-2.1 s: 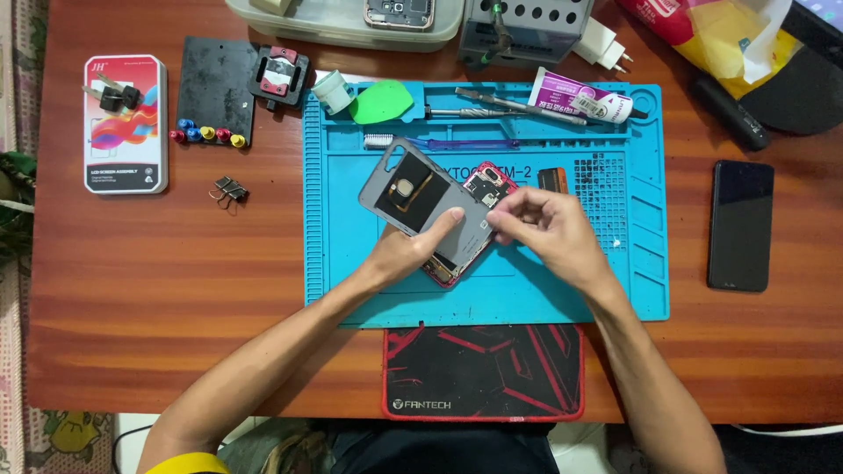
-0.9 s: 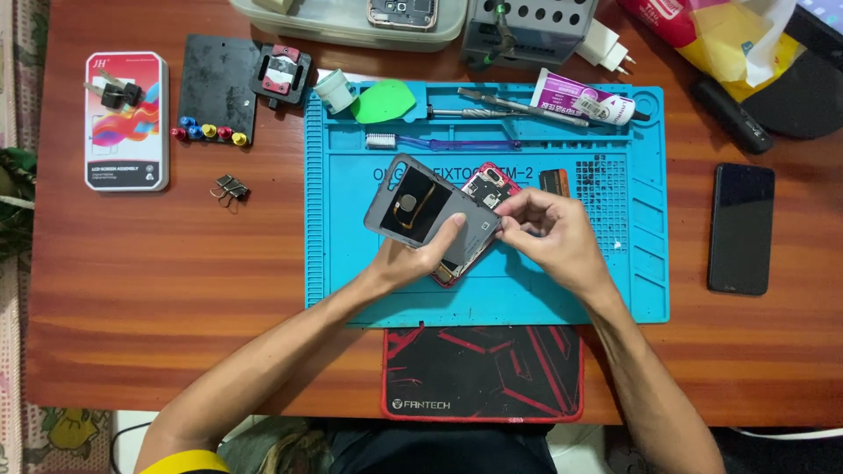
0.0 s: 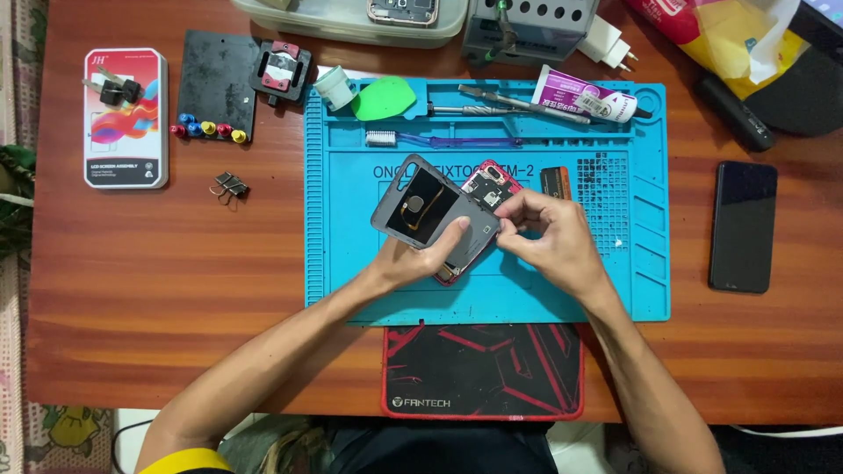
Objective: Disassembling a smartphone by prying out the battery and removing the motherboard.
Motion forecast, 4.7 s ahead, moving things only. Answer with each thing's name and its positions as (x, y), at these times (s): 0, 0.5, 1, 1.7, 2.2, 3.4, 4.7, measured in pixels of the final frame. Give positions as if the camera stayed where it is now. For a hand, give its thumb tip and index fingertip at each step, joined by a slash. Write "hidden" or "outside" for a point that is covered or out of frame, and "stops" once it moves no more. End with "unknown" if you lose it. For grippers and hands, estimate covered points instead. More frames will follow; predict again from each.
right hand: (496, 225)/(490, 220) (499, 226)/(494, 221) (502, 233)/(495, 225) (499, 227)/(495, 222) (497, 228)/(493, 223) (509, 224)/(497, 216) (485, 206)/(490, 228)

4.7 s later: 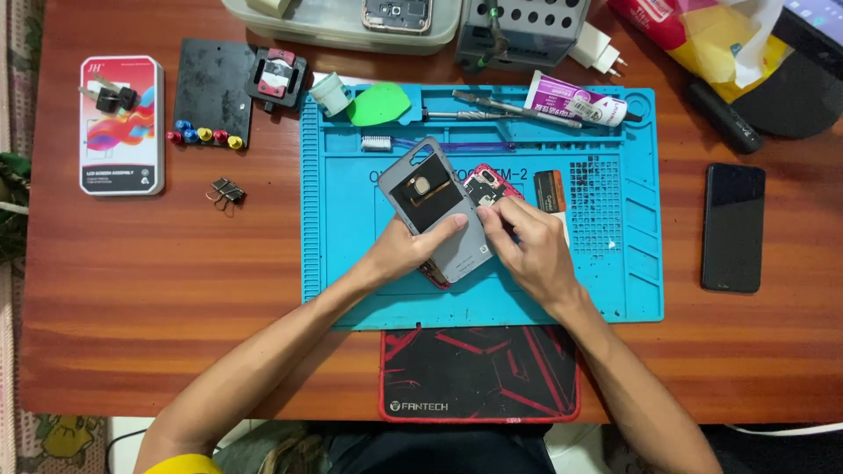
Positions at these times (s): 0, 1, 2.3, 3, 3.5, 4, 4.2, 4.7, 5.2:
grey phone back cover: (437, 211) (441, 188) (430, 179) (437, 180) (446, 197) (458, 214) (459, 214) (451, 206) (451, 205)
left hand: (462, 225)/(466, 204) (475, 200)/(473, 181) (464, 186)/(465, 176) (468, 191)/(471, 180) (453, 175)/(465, 176) (464, 192)/(480, 185) (464, 186)/(472, 201) (461, 174)/(466, 193) (456, 176)/(466, 185)
right hand: (481, 210)/(485, 232) (493, 172)/(485, 194) (480, 198)/(460, 180) (472, 189)/(468, 177) (479, 185)/(469, 177) (467, 172)/(471, 194) (463, 169)/(466, 192) (478, 197)/(461, 179) (469, 178)/(462, 178)

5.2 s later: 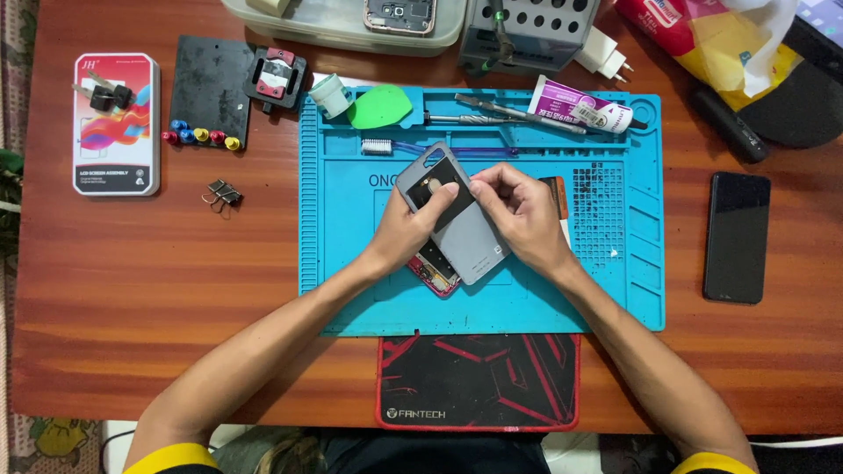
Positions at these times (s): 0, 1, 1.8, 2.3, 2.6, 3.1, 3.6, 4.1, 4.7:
grey phone back cover: (453, 213) (459, 222) (461, 236) (458, 220) (447, 203) (451, 213) (452, 213) (445, 200) (433, 189)
left hand: (459, 184)/(469, 193) (464, 195)/(475, 199) (483, 202)/(463, 234) (475, 191)/(481, 197) (455, 175)/(462, 198) (458, 184)/(462, 206) (462, 185)/(466, 208) (448, 175)/(461, 202) (429, 166)/(449, 187)
right hand: (472, 185)/(465, 185) (473, 178)/(474, 206) (475, 187)/(469, 197) (500, 159)/(481, 173) (477, 200)/(469, 173) (473, 194)/(461, 192) (488, 171)/(472, 192) (456, 212)/(460, 190) (482, 177)/(473, 190)

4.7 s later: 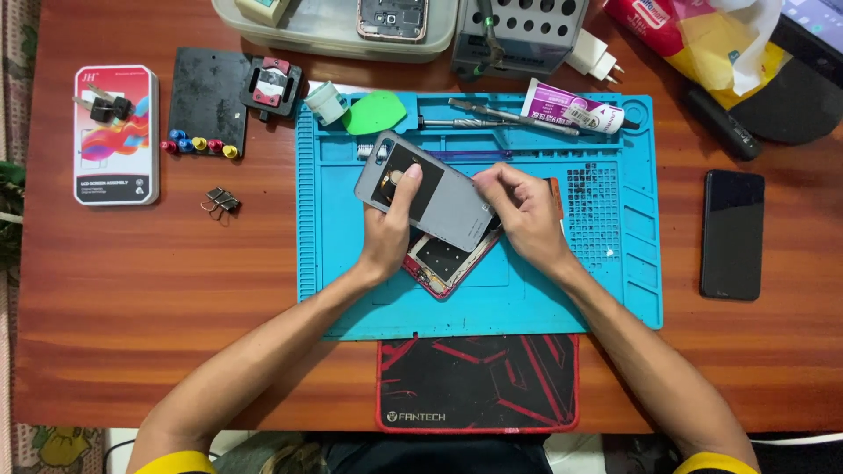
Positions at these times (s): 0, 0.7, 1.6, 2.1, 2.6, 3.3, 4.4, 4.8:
grey phone back cover: (425, 191) (435, 194) (543, 150) stops
red phone body: (457, 237) (457, 237) (473, 232) (462, 185) (457, 192) (455, 198) (463, 213) (459, 212)
left hand: (421, 169)/(442, 188) (447, 181)/(455, 164) (474, 285)/(454, 195) (439, 151)/(439, 138) (455, 182)/(446, 160) (455, 185)/(450, 172) (473, 203)/(470, 196) (470, 198)/(467, 195)
right hand: (475, 179)/(467, 192) (434, 249)/(458, 159) (521, 180)/(525, 122) (498, 202)/(482, 174) (474, 182)/(461, 185) (475, 196)/(458, 185) (469, 172)/(478, 210) (465, 186)/(464, 203)

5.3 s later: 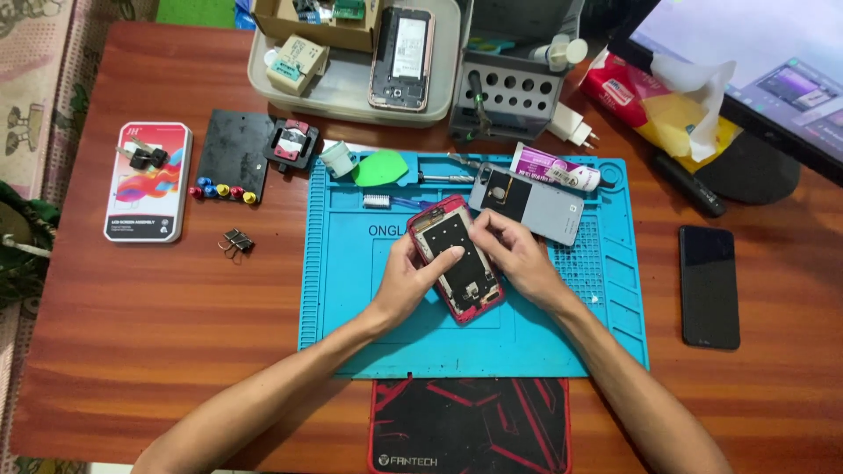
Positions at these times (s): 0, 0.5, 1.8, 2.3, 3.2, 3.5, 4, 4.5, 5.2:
red phone body: (456, 259) (475, 282) (468, 291) (469, 285) (465, 264) (465, 258) stops
left hand: (466, 250)/(461, 236) (450, 242)/(467, 243) (470, 265)/(455, 260) (457, 258)/(454, 254) (429, 216)/(447, 216) (420, 235)/(443, 200) (424, 218)/(443, 209) (419, 228)/(439, 196) (423, 226)/(441, 190)
right hand: (458, 233)/(461, 253) (478, 270)/(464, 261) (468, 272)/(461, 268) (468, 268)/(460, 264) (470, 250)/(463, 239) (473, 245)/(467, 233) stops

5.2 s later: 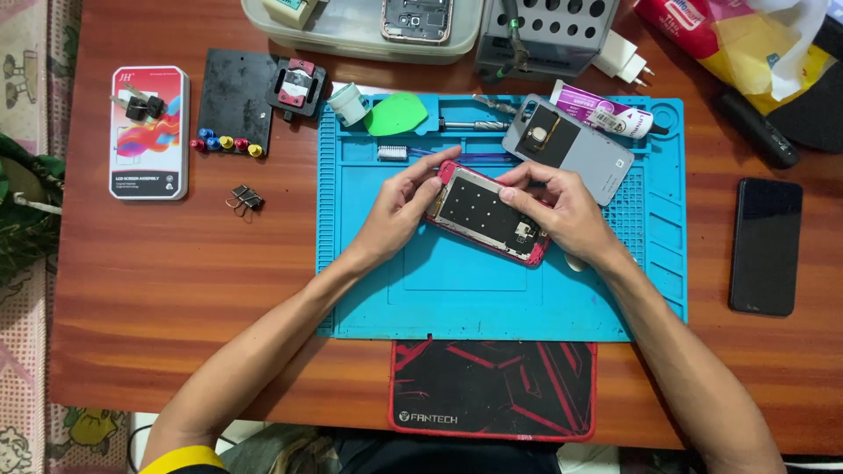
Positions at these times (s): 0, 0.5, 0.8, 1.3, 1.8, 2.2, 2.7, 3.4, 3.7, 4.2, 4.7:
red phone body: (487, 213) (489, 214) (487, 217) (485, 217) (486, 219) (490, 219) (490, 222) (489, 230) stops
left hand: (443, 180)/(464, 137) (439, 183)/(465, 142) (441, 175)/(462, 148) (441, 174)/(463, 153) (441, 172)/(461, 157) (449, 179)/(471, 174) (448, 183)/(464, 183) (448, 189)/(452, 200) (455, 193)/(458, 203) (446, 201)/(453, 210) (439, 197)/(452, 207)
right hand: (499, 198)/(490, 186) (501, 199)/(493, 185) (498, 201)/(489, 186) (498, 201)/(489, 186) (497, 204)/(488, 192) (499, 209)/(489, 197) (501, 206)/(489, 194) (497, 213)/(485, 200) stops

